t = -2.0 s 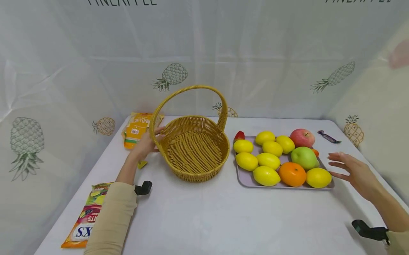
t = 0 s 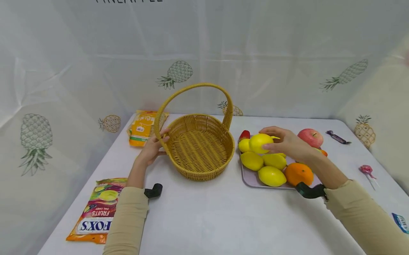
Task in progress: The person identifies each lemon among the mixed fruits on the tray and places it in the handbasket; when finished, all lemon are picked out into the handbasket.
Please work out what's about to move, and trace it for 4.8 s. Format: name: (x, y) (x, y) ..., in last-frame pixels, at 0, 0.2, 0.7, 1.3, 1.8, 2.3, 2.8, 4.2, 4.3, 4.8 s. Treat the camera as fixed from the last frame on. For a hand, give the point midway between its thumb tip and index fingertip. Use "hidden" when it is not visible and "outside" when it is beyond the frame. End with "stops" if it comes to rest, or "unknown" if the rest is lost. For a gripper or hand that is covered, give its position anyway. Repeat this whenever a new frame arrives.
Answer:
yellow lemon: (261, 143) (233, 143) (196, 152) (185, 153) (186, 146) stops
yellow lemon: (272, 176) (272, 176) (272, 176) (272, 176) (272, 176) (272, 176) (272, 174) (267, 167) (264, 162) (218, 149)
right hand: (264, 141) (234, 141) (192, 150) (184, 150) (209, 135) (266, 150) (274, 171) (269, 165) (266, 159) (219, 145)

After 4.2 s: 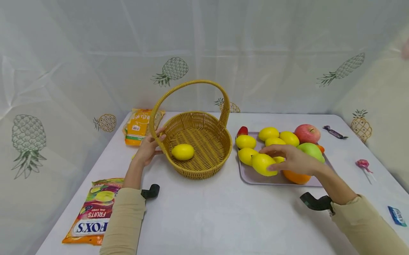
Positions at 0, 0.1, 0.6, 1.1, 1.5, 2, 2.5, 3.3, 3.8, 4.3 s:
yellow lemon: (265, 164) (261, 160) (213, 147) (182, 160) (181, 159) stops
yellow lemon: (278, 159) (278, 159) (278, 159) (278, 159) (278, 159) (278, 159) (278, 159) (272, 161) (271, 151) (235, 139)
right hand: (266, 162) (264, 157) (216, 143) (181, 156) (183, 153) (222, 136) (269, 143) (269, 160) (270, 150) (237, 136)

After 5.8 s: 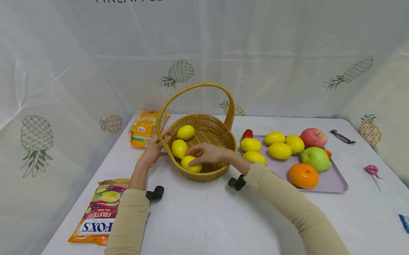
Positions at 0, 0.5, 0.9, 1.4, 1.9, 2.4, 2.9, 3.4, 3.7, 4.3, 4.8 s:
yellow lemon: (255, 158) (255, 158) (255, 158) (254, 161) (256, 156) (227, 145) (205, 163) (199, 167) stops
yellow lemon: (251, 145) (251, 145) (251, 145) (251, 145) (251, 145) (251, 145) (251, 145) (251, 145) (251, 145) (252, 154) (252, 152)
right hand: (187, 161) (216, 139) (252, 138) (257, 158) (259, 153) (229, 144) (205, 164) (198, 163) (213, 142) (252, 146) (250, 149)

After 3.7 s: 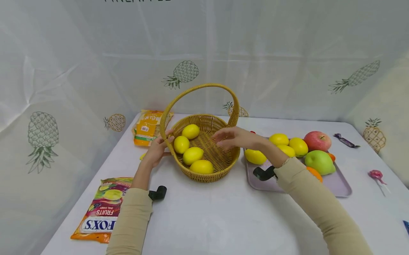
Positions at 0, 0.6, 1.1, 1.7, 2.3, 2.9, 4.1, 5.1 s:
yellow lemon: (255, 157) (256, 155) (256, 153) (220, 148) (210, 155) stops
yellow lemon: (286, 151) (286, 151) (286, 151) (286, 151) (286, 151) (286, 151) (283, 158) (265, 137)
right hand: (217, 143) (255, 148) (254, 151) (217, 145) (206, 152) (229, 133) (281, 155) (264, 133)

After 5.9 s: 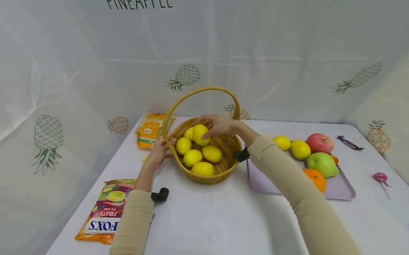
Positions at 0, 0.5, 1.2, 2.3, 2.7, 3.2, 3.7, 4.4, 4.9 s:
yellow lemon: (300, 149) (300, 149) (300, 149) (300, 149) (300, 150) (297, 152) (294, 154) (286, 137) (240, 141)
right hand: (199, 131) (197, 138) (210, 128) (298, 135) (298, 143) (295, 149) (292, 152) (286, 136) (239, 141)

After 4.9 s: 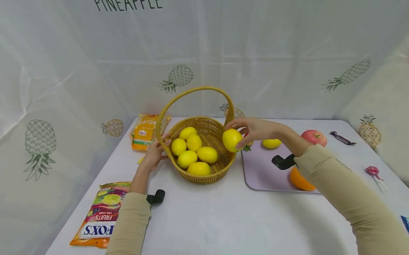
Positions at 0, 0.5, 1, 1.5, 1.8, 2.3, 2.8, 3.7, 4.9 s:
yellow lemon: (233, 140) (214, 162) stops
yellow lemon: (271, 142) (271, 142) (271, 142) (271, 142) (271, 142) (271, 142) (271, 142) (258, 131) (206, 146)
right hand: (232, 140) (212, 161) (211, 159) (212, 161) (216, 148) (254, 118) (271, 133) (262, 128) (205, 146)

